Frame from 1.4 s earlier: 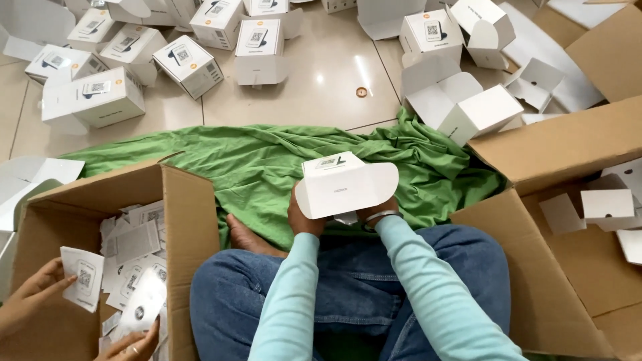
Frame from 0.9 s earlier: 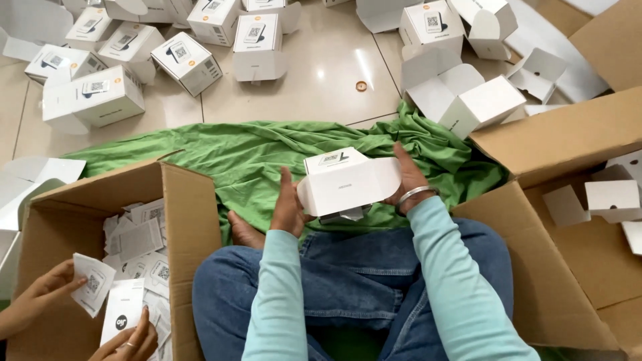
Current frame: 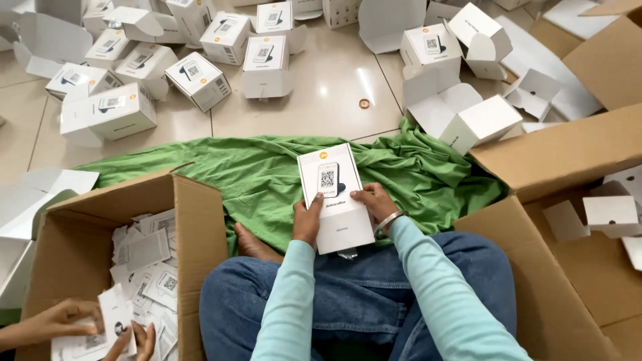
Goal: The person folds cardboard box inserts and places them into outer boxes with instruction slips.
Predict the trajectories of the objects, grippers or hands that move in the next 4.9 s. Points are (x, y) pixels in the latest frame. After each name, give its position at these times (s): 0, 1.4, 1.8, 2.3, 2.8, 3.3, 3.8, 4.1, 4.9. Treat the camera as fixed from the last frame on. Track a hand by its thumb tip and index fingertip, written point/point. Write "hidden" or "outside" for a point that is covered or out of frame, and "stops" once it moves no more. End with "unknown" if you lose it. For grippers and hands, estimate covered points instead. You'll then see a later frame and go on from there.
white product box with open lid: (473, 120) (473, 120) (473, 120) (543, 117) (441, 114) (322, 196) (324, 198) (310, 209) (293, 213)
left hand: (319, 195)/(311, 201) (284, 123)/(266, 134) (415, 165)/(397, 163) (499, 141)/(488, 125) (470, 162)/(464, 162) (334, 224)/(335, 222) (332, 226)/(334, 223) (308, 214)/(307, 213) (167, 283)/(130, 284)
right hand: (351, 193)/(359, 189) (337, 153)/(337, 136) (444, 168)/(450, 165) (523, 128)/(555, 128) (467, 145)/(467, 143) (367, 192)/(367, 179) (367, 201)/(370, 192) (359, 192)/(367, 175) (179, 309)/(176, 286)

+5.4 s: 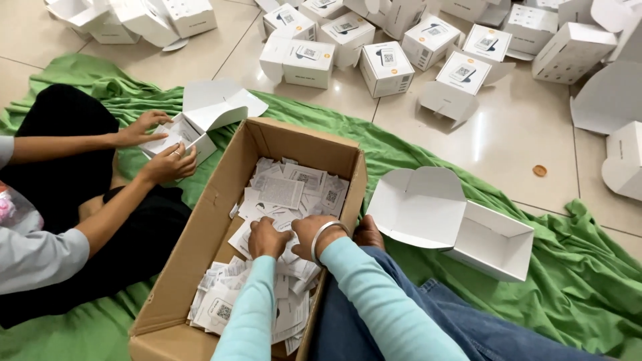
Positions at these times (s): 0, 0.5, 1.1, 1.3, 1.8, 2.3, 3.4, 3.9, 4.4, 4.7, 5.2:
bunch of instruction slips: hidden (294, 210) (311, 206) (306, 210) (291, 215) (298, 207) (301, 225) (298, 226) (294, 219) (290, 216) (290, 192)
left hand: (292, 234)/(271, 221) (281, 196)/(284, 196) (264, 191)/(266, 196) (282, 220)/(275, 222) (285, 233)/(279, 226) (271, 221)/(275, 215) (279, 231)/(272, 227) (283, 238)/(277, 236) (284, 212)/(245, 212) (263, 219)/(243, 206) (270, 200)/(269, 187)
right hand: (296, 250)/(300, 233) (305, 211)/(310, 188) (318, 196)/(315, 191) (315, 201)/(314, 197) (299, 209)/(298, 204) (312, 200)/(308, 188) (315, 224)/(312, 211) (313, 225)/(311, 212) (310, 221)/(309, 211) (308, 217)/(302, 206) (320, 191)/(322, 180)

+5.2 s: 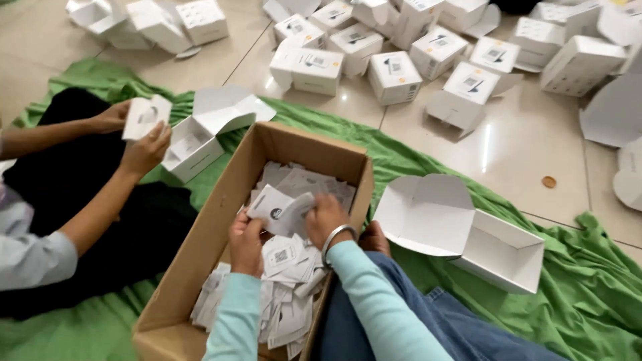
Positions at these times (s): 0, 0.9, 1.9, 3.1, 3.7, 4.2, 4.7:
bunch of instruction slips: (284, 212) (282, 232) (293, 252) (284, 232) (444, 216) (536, 241) (540, 235)
small white sachet: hidden hidden hidden (257, 228) (362, 205) (490, 241) (481, 237)
left hand: (264, 220)/(263, 207) (274, 213)/(276, 208) (262, 256)/(250, 260) (247, 224)/(246, 223) (352, 202)/(358, 194) (489, 212)/(502, 221) (511, 225)/(506, 219)
right hand: (314, 211)/(317, 199) (292, 221)/(298, 217) (298, 241)/(298, 234) (295, 219)/(302, 221) (481, 217)/(475, 220) (569, 249)/(560, 243) (606, 259)/(603, 259)

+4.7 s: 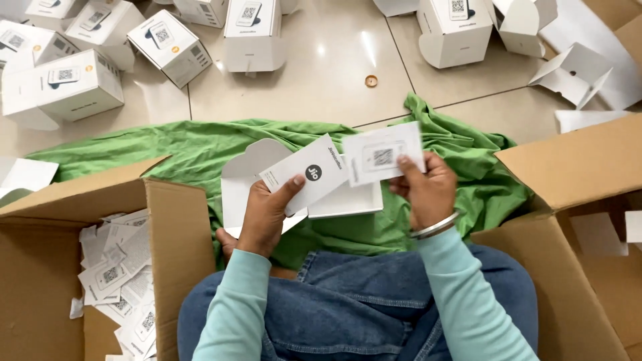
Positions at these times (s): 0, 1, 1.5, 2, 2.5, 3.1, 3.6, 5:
white product box with open lid: (326, 193) (326, 193) (326, 193) (326, 193) (326, 193) (321, 197) (318, 200) (477, 295)
bunch of instruction slips: (341, 167) (361, 170) (324, 198) (315, 198) (346, 183) (334, 199) (330, 207) hidden
small white sachet: (298, 195) (291, 192) (300, 188) (299, 192) (332, 177) hidden hidden hidden
left hand: (300, 179)/(303, 170) (275, 182)/(287, 173) (295, 179)/(296, 174) (290, 180)/(286, 176) (299, 164)/(306, 172) (314, 170)/(320, 175) (321, 177)/(321, 178) outside
right hand: (402, 159)/(405, 159) (383, 169)/(379, 162) (342, 194)/(340, 186) (342, 186)/(335, 181) (381, 173)/(381, 167) (345, 187)/(357, 188) (336, 186)/(351, 180) outside

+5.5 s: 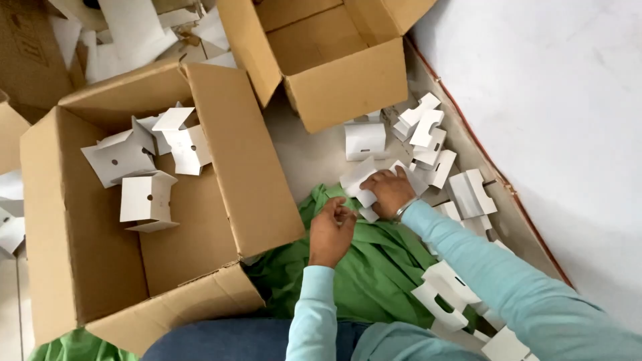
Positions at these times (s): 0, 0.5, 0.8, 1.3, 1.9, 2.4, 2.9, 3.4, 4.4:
white cardboard insert with slot: (365, 183) (229, 235) outside outside outside outside outside outside outside
left hand: (354, 214)/(344, 200) (209, 235)/(203, 210) outside outside outside outside outside outside (130, 241)/(119, 238)
right hand: (379, 207)/(365, 188) (257, 203)/(240, 200) (61, 282)/(46, 282) outside outside outside outside outside (157, 225)/(127, 210)

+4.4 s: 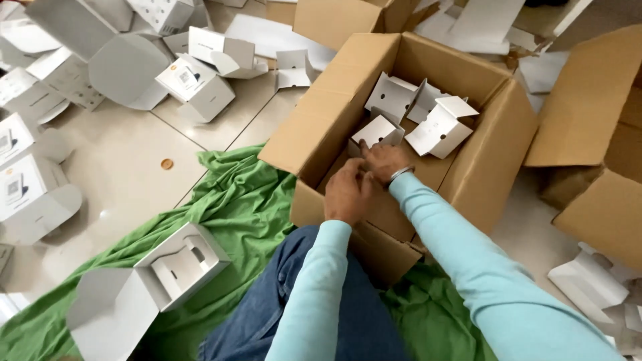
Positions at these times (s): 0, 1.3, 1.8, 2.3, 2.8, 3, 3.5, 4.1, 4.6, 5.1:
white product box with open lid: (169, 276) (169, 276) (169, 276) (182, 288) (189, 285) (189, 284) (198, 278) (200, 275) (202, 277) (195, 277)
white cardboard insert with round holes: (377, 135) (247, 255) (161, 317) (190, 274) (190, 281) (194, 277) (205, 272) (196, 276) (197, 280) (190, 279)
left hand: (370, 177)/(364, 167) (210, 257)/(221, 249) (130, 323)/(132, 315) (109, 306)/(119, 303) (152, 318)/(151, 309) (155, 318)/(154, 310) (150, 316)/(140, 314) (154, 327)/(131, 306) (173, 324)/(138, 303) (155, 324)/(124, 302)
right hand: (369, 170)/(363, 140) (225, 267)/(219, 241) outside/(91, 326) (184, 319)/(129, 267) (189, 323)/(143, 273) (190, 316)/(148, 272) (188, 299)/(183, 281) (196, 302)/(199, 280) (195, 308)/(198, 275) (193, 303)/(198, 282)

